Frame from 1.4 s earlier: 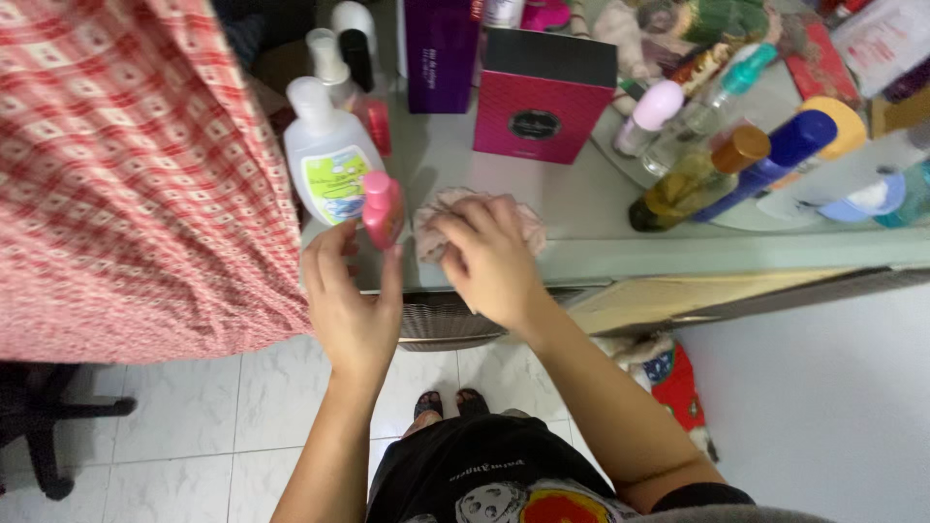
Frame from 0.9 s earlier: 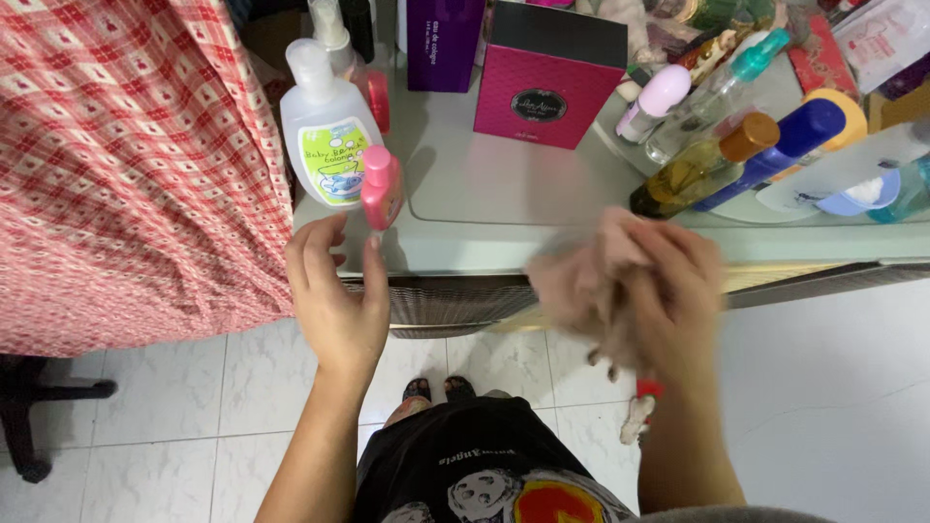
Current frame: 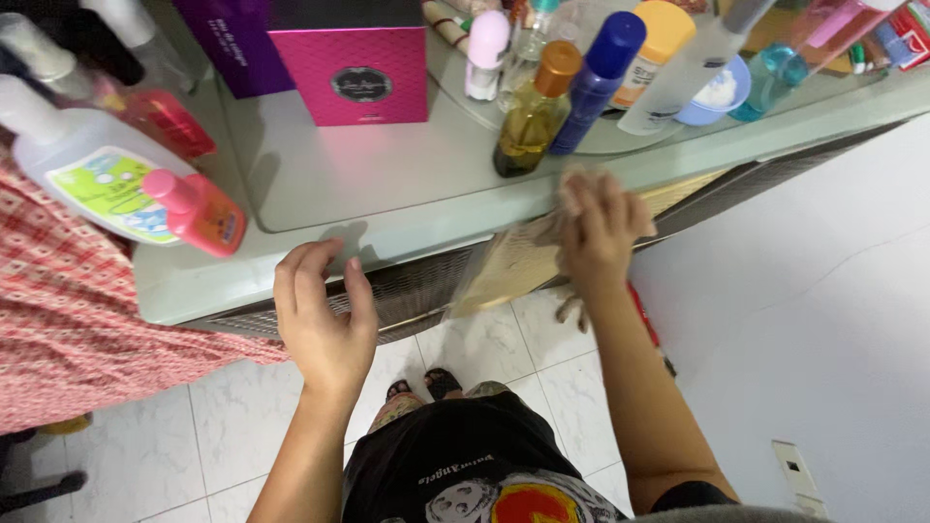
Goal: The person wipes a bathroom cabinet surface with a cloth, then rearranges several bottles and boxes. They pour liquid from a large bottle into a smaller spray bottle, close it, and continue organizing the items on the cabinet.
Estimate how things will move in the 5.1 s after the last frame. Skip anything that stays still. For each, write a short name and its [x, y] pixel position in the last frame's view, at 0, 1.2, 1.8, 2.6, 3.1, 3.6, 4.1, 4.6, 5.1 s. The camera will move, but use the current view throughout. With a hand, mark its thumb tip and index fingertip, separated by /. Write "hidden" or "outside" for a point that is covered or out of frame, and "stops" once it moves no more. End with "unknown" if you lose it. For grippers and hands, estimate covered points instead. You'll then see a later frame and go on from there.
pale pink cloth: [593, 203] [361, 264] [509, 232] [126, 430] [206, 323] [435, 245] [198, 421] [235, 403] [220, 438]
left hand: [353, 263]/[334, 245] [227, 340]/[204, 332] [187, 369]/[159, 361] [66, 460]/outside [106, 462]/[64, 433] [128, 414]/[103, 390] [79, 419]/[76, 399] [209, 408]/[197, 385] [197, 382]/[216, 363]
right hand: [575, 208]/[574, 182] [338, 292]/[316, 252] [490, 232]/[487, 223] [137, 448]/[108, 433] [184, 346]/[157, 329] [460, 260]/[445, 228] [243, 389]/[187, 393] [261, 361]/[246, 348] [326, 373]/[320, 345]

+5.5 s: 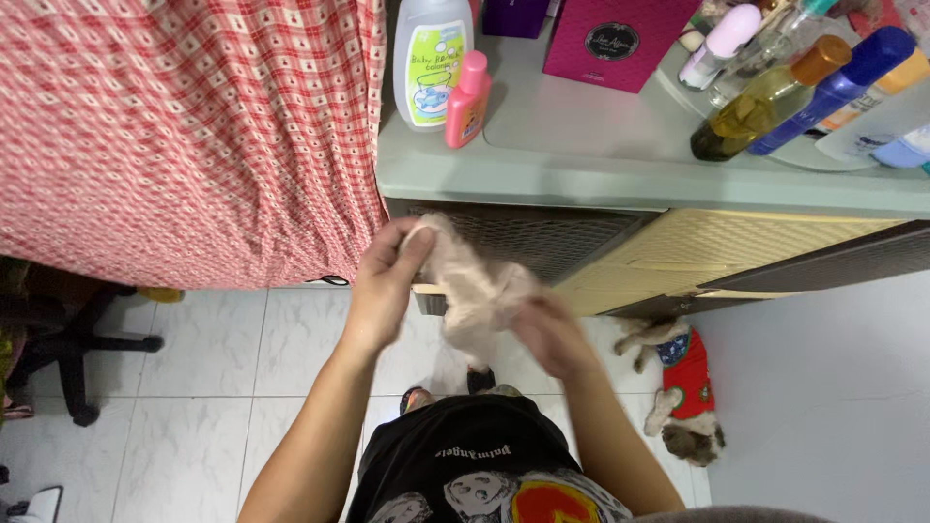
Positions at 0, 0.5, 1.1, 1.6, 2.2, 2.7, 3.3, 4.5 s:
pale pink cloth: [472, 293] [645, 193] [461, 228] [695, 202] [839, 251] [584, 162] [600, 162] [600, 162]
magenta box with black top: [616, 41] [616, 41] [616, 41] [616, 41] [616, 41] [616, 41] [617, 20] [631, 44]
purple cologne box: [514, 17] [514, 17] [514, 17] [514, 17] [514, 17] [514, 17] [514, 17] outside
left hand: [429, 238]/[437, 229] [374, 249]/[364, 233] [389, 243]/[385, 232] [541, 223]/[552, 208] [563, 222]/[579, 205] [486, 224]/[490, 206] [562, 206]/[562, 168] [582, 168]/[580, 133]
right hand: [524, 307]/[519, 299] [581, 219]/[593, 195] [439, 243]/[427, 226] [643, 210]/[676, 187] [842, 234]/[842, 238] [560, 195]/[549, 159] [652, 47]/outside outside

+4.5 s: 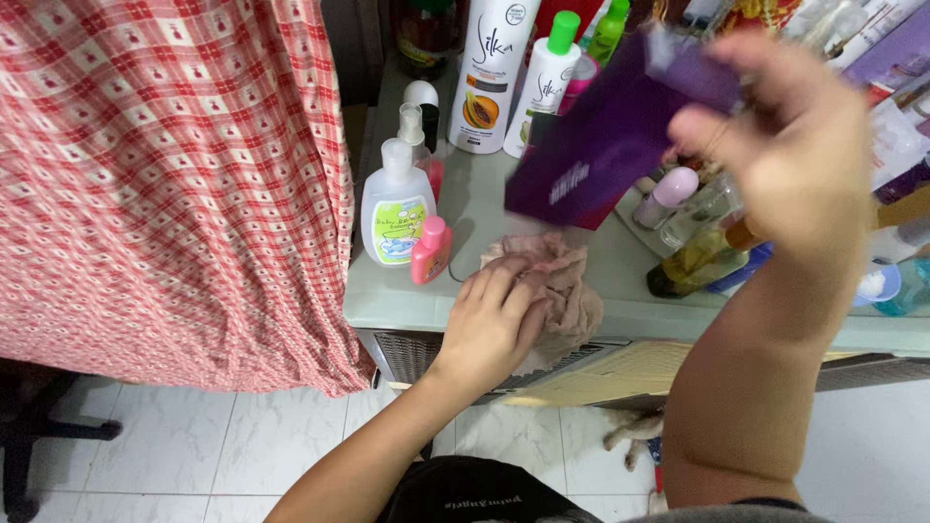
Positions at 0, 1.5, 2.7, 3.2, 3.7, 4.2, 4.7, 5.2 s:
magenta box with black top: [581, 203] [497, 130] [548, 130] stops
purple cologne box: [618, 131] [550, 156] [496, 134] stops
left hand: [542, 308]/[538, 277] [538, 209]/[491, 146] [542, 259]/[502, 200] [483, 288]/[472, 256] [493, 293]/[487, 265] [442, 285]/[370, 242] [456, 278]/[365, 198] [445, 275]/[376, 195]
right hand: [679, 127]/[702, 60] [576, 164]/[591, 98] [518, 212]/[530, 195] [499, 191]/[514, 190] [536, 178]/[554, 150] [533, 157]/[536, 135] [448, 189]/[450, 125] [442, 182]/[450, 157]

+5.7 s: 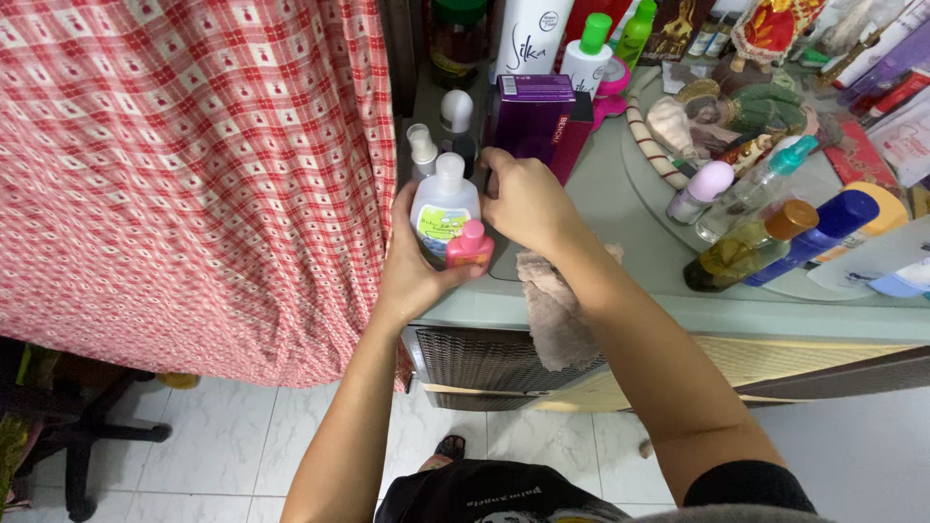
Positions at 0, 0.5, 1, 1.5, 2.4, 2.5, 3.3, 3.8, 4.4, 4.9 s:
pale pink cloth: [561, 309] [561, 309] [561, 309] [561, 309] [561, 309] [561, 309] [561, 309] [561, 309] [671, 291] [730, 375]
baby cologne bottle with green label: [443, 214] [451, 211] [450, 208] [448, 208] [452, 207] [453, 206] [519, 188] [593, 179] [697, 176] [615, 201]
pink perfume bottle with black cap: [468, 157] [528, 201] [570, 181] [562, 171] [565, 158] stops
translucent white bottle cap: [449, 169] [457, 154] [453, 152] [450, 153] [453, 151] [456, 152] [557, 129] [656, 123] [788, 115] [652, 146]
left hand: [482, 271]/[412, 183] [484, 269]/[422, 185] [482, 266]/[427, 188] [483, 266]/[426, 191] [483, 264]/[425, 192] [484, 265]/[425, 194] [487, 268]/[432, 198] [493, 282]/[448, 249] [640, 327]/[651, 276] [599, 282]/[584, 244]
right hand: [477, 198]/[483, 165] [536, 215]/[543, 194] [577, 178]/[587, 149] [543, 200]/[593, 174] [542, 196]/[544, 179] [525, 189]/[522, 171] [531, 160]/[552, 134] [620, 144]/[640, 123] [734, 140]/[758, 126] [612, 169]/[634, 144]

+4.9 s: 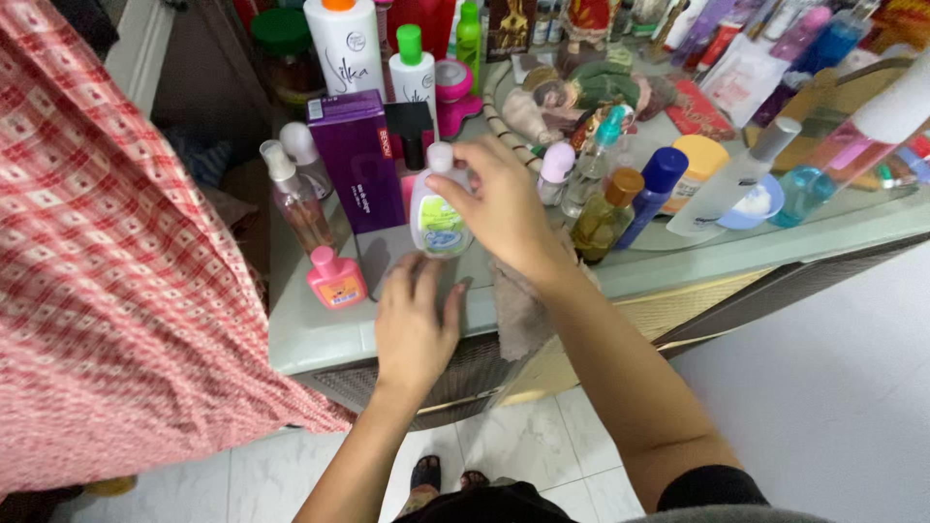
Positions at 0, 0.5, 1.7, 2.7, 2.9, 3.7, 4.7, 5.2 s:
small clear spray bottle: [587, 174] [587, 174] [454, 303] [437, 294] [435, 292] [417, 273] [390, 241] [399, 273]
teal spray pump: [612, 125] [612, 125] [457, 255] [442, 258] [442, 258] [479, 185] [499, 232] [471, 245]
translucent white bottle cap: [440, 155] [418, 161] stops
left hand: [460, 288]/[435, 256] [461, 295]/[439, 260] [464, 319]/[422, 283] [443, 323]/[417, 284] [440, 320]/[412, 280] [431, 304]/[397, 265] [424, 269]/[352, 242] [431, 286]/[356, 257]
right hand: [430, 180]/[445, 153] [594, 126]/[633, 76] [430, 289]/[462, 258] [444, 293]/[436, 199] [440, 302]/[437, 203] [462, 209]/[470, 161] [483, 239]/[502, 225] [480, 223]/[480, 193]

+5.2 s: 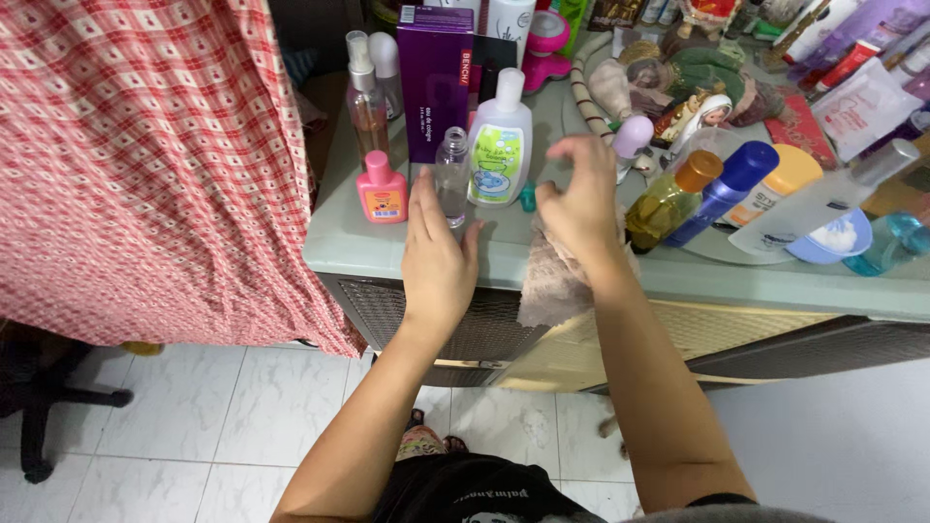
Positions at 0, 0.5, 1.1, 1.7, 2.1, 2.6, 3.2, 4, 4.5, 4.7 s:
baby cologne bottle with green label: [498, 150] [511, 149] [529, 179] [521, 194] [503, 195] [512, 148] [510, 151] [518, 129] [510, 130] [508, 128]
translucent white bottle cap: [510, 84] [531, 71] [533, 103] [509, 100] [491, 98] [467, 95] [437, 104] [427, 203] [445, 194] [444, 193]
left hand: [479, 225]/[420, 172] [482, 131]/[480, 61] [539, 103]/[553, 85] [548, 105]/[542, 78] [527, 120]/[501, 107] [448, 126]/[495, 94] [454, 149]/[479, 72] [463, 210]/[442, 185] [468, 206]/[454, 175] [468, 206]/[454, 175]
right hand: [544, 182]/[554, 150] [513, 167]/[526, 129] [534, 182]/[548, 130] [520, 207]/[531, 147] [494, 208]/[520, 143] [500, 178]/[546, 120] [499, 181]/[534, 119] [516, 158]/[532, 107] [515, 157]/[526, 114] [512, 155]/[522, 114]

